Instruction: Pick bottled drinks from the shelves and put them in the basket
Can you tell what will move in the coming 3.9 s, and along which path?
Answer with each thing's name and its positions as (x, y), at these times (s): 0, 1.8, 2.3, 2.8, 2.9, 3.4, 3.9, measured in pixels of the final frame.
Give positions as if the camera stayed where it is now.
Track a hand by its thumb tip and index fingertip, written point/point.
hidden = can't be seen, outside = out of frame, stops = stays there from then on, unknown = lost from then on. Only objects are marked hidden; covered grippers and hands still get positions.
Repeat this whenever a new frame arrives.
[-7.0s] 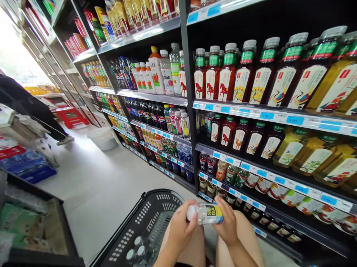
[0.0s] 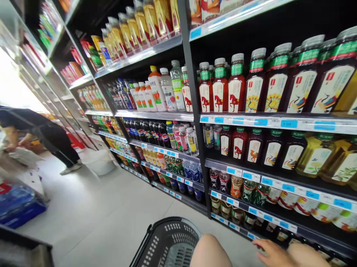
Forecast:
clear bottle with green and red label: hidden (259, 222) (268, 226) (269, 223) (268, 221) (266, 222) (243, 217)
right hand: (259, 253)/(253, 244) (278, 263)/(268, 227) unknown

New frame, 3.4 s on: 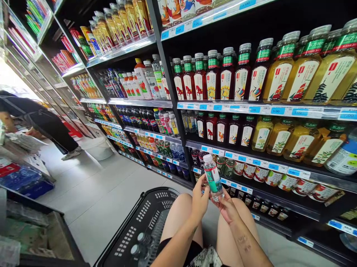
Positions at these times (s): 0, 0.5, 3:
clear bottle with green and red label: (213, 177) (202, 178) (185, 123)
left hand: (210, 186)/(209, 175) (209, 180)/(203, 176) (192, 138)/(189, 131)
right hand: (217, 197)/(217, 183) (209, 207)/(216, 185) unknown

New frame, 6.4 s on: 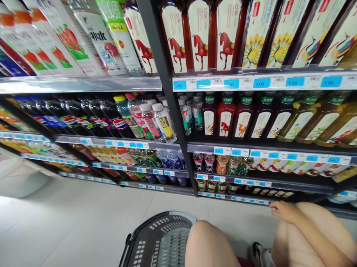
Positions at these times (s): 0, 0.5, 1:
right hand: (273, 211)/(270, 210) (265, 211)/(262, 210) (240, 240)/(227, 222)

